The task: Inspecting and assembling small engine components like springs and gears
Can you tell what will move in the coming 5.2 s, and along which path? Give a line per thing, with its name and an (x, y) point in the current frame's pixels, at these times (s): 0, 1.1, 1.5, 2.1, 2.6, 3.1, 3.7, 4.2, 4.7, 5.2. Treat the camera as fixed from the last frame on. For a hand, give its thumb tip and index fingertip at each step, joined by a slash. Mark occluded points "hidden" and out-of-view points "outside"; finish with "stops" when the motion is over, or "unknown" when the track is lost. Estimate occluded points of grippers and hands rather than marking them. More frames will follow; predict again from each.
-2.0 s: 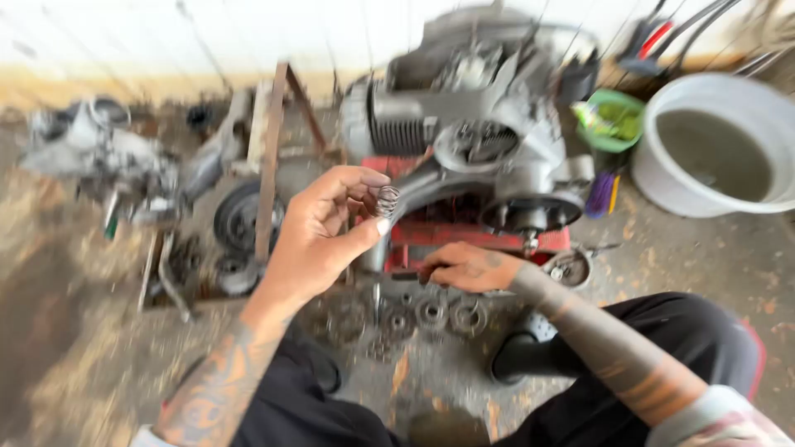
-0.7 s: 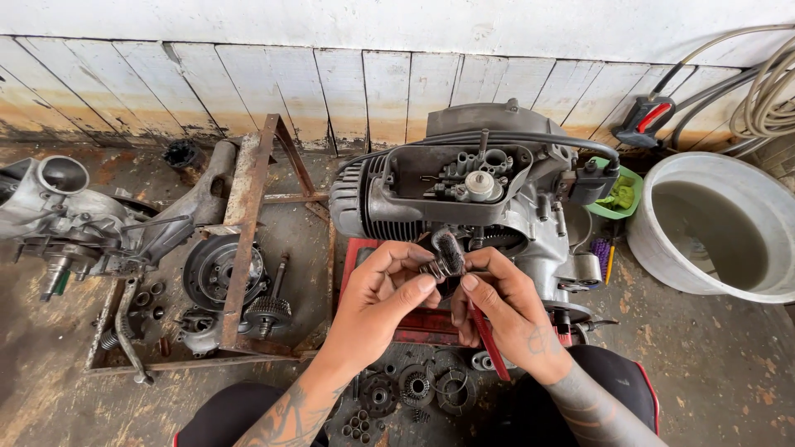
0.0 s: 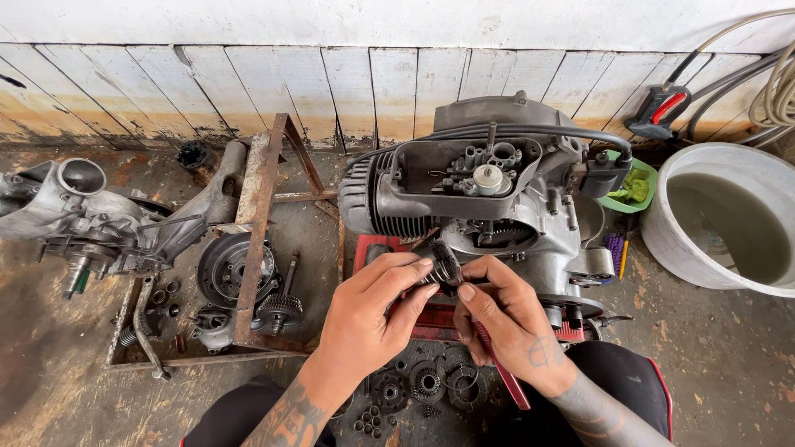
small metal coil spring: (437, 269) (451, 282) (450, 281) (438, 287) (437, 286) (435, 284) (440, 282) (445, 280) (435, 283) (433, 281)
left hand: (429, 290)/(426, 268) (437, 295)/(434, 286) (435, 293)/(432, 289) (438, 302)/(431, 274) (434, 306)/(432, 274) (434, 302)/(428, 280) (437, 299)/(428, 288) (435, 296)/(434, 282) (437, 304)/(430, 269) (435, 301)/(425, 279)
right hand: (465, 291)/(459, 284) (469, 298)/(457, 291) (467, 298)/(460, 291) (465, 297)/(451, 289) (465, 298)/(453, 288) (462, 296)/(449, 291) (460, 297)/(444, 290) stops

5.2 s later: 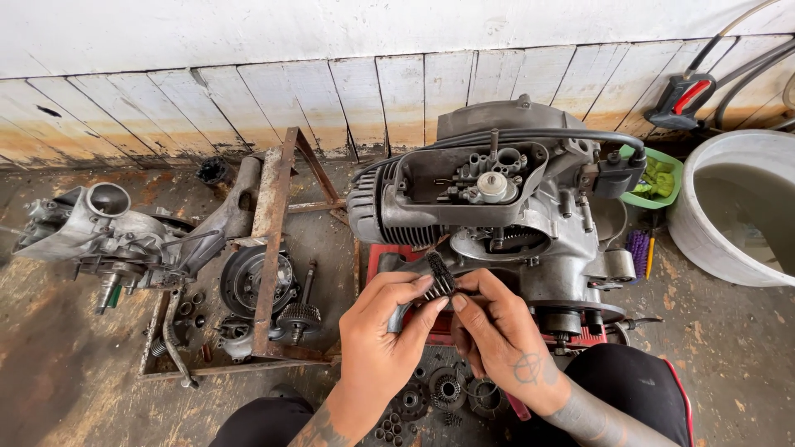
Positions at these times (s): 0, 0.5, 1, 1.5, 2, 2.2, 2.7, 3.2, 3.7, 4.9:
left hand: (440, 307)/(429, 286) (436, 304)/(427, 287) (422, 304)/(425, 272) (431, 310)/(428, 284) (435, 308)/(425, 283) (436, 307)/(425, 287) (426, 302)/(424, 288) (424, 303)/(423, 292) (422, 304)/(422, 288) (429, 316)/(416, 300)

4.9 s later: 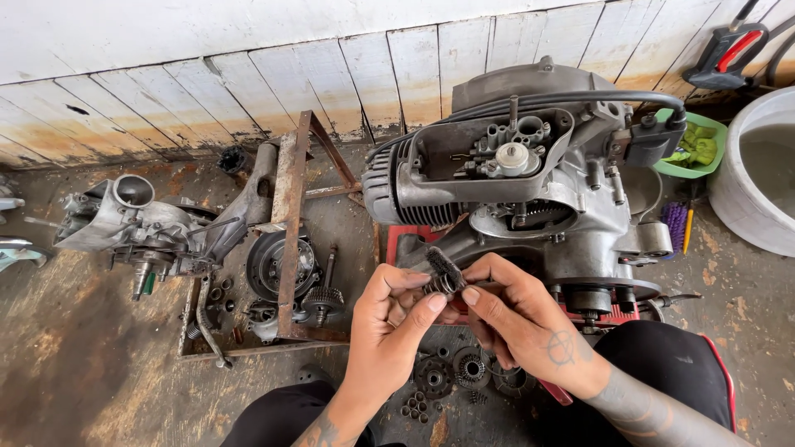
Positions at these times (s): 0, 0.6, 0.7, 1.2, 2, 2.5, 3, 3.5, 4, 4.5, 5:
small metal coil spring: (440, 286) (445, 288) (448, 287) (385, 250) (441, 275) (456, 291) (470, 274) (461, 290) (459, 285) (455, 272) (453, 290)
red-handled cleaning brush: (497, 325) (496, 325) (495, 325) (503, 321) (454, 314) (422, 327) (419, 335) (424, 335) (425, 344) (421, 343) (419, 349)
left hand: (437, 304)/(424, 288) (446, 307)/(430, 296) (445, 305)/(436, 293) (380, 264)/(385, 228) (435, 290)/(450, 266) (448, 301)/(464, 288) (425, 317)/(429, 263) (441, 307)/(448, 259) (449, 309)/(450, 261) (441, 304)/(448, 256) (445, 311)/(445, 267)
right hand: (468, 294)/(456, 295) (471, 294)/(458, 291) (471, 293)/(458, 290) (481, 275)/(474, 286) (464, 289)/(466, 269) (470, 307)/(468, 283) (481, 301)/(482, 266) (467, 307)/(473, 287) (475, 299)/(469, 283) (464, 286)/(464, 268) (472, 295)/(467, 290)

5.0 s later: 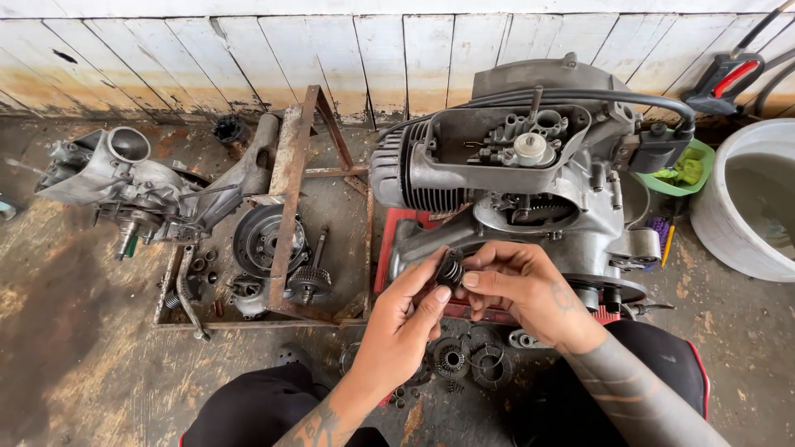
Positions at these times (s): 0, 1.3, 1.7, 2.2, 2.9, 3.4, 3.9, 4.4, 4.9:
small metal coil spring: (453, 273) (450, 291) (450, 290) (450, 283) (442, 282) (452, 276) (458, 282) (483, 270) (478, 272)
red-handled cleaning brush: (416, 329) (417, 323) (416, 324) (415, 320) (412, 322) (411, 330) (410, 326) (422, 311) (441, 322)
left hand: (445, 293)/(447, 250) (446, 297)/(452, 269) (451, 305)/(453, 270) (447, 296)/(448, 262) (441, 298)/(444, 266) (422, 284)/(443, 260) (409, 272)/(427, 244) (433, 292)/(443, 270) (431, 284)/(446, 257)
right hand: (472, 280)/(468, 274) (457, 313)/(459, 291) (465, 270)/(454, 309) (458, 306)/(462, 272) (462, 277)/(449, 299) (461, 298)/(460, 276) (469, 298)/(468, 278) (498, 282)/(499, 266) (489, 293)/(477, 255)

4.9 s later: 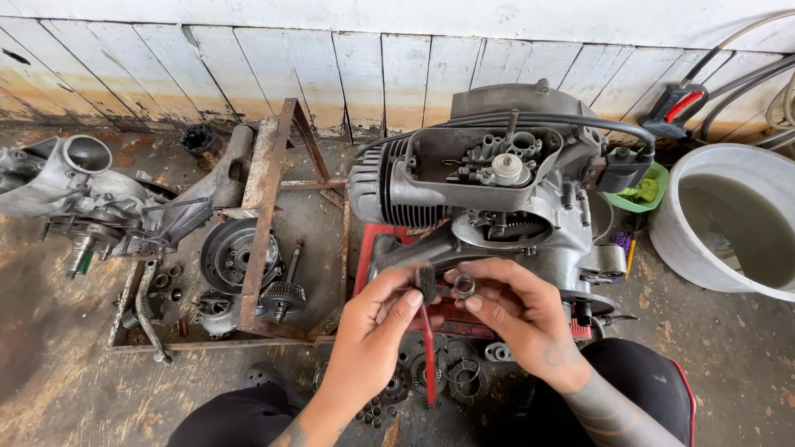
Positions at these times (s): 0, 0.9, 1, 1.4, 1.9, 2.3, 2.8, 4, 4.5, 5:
small metal coil spring: (463, 286) (472, 293) (475, 292) (487, 293) (477, 296) (465, 297) (456, 299) (458, 315) (459, 330) (468, 329)
red-handled cleaning brush: (427, 335) (435, 354) (433, 354) (414, 367) (401, 359) (418, 363) (431, 359) (417, 381) (393, 392) (383, 390)
left hand: (418, 297)/(433, 270) (440, 316)/(445, 282) (441, 317)/(443, 281) (442, 318)/(444, 284) (426, 309)/(438, 291) (429, 316)/(442, 283) (434, 318)/(441, 293) (433, 319)/(452, 304) (438, 325)/(455, 321) (429, 330)/(453, 328)
right hand: (474, 307)/(463, 269) (479, 316)/(475, 288) (484, 314)/(483, 287) (487, 314)/(488, 280) (484, 317)/(474, 282) (470, 323)/(464, 279) (463, 322)/(452, 280) (461, 337)/(464, 305) (456, 354)/(466, 321) (463, 356)/(471, 320)

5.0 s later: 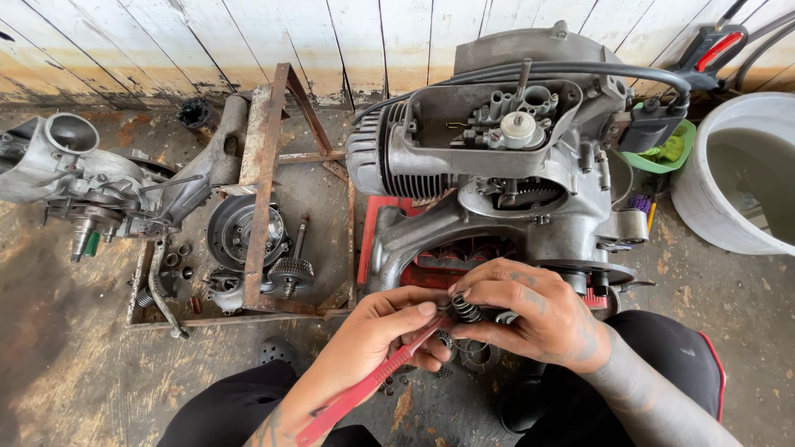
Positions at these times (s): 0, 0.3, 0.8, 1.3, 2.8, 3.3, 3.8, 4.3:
small metal coil spring: (466, 308) (466, 312) (445, 306) (448, 311) (442, 299) (437, 298) (449, 295) (463, 285)
red-handled cleaning brush: (381, 372) (390, 369) (400, 365) (413, 337) (412, 329) (408, 329) (406, 334) (426, 357)
left hand: (426, 309)/(451, 306) (441, 322)/(463, 308) (451, 323)/(453, 292) (462, 326)/(451, 294) (448, 317)/(450, 282) (444, 315)/(446, 281) (445, 312)/(450, 283) (451, 315)/(462, 271)
right hand: (462, 335)/(468, 298) (460, 337)/(463, 300) (450, 321)/(460, 286) (461, 333)/(467, 302) (455, 316)/(471, 296) (450, 318)/(462, 289) (466, 313)/(464, 302) (471, 305)/(481, 282)

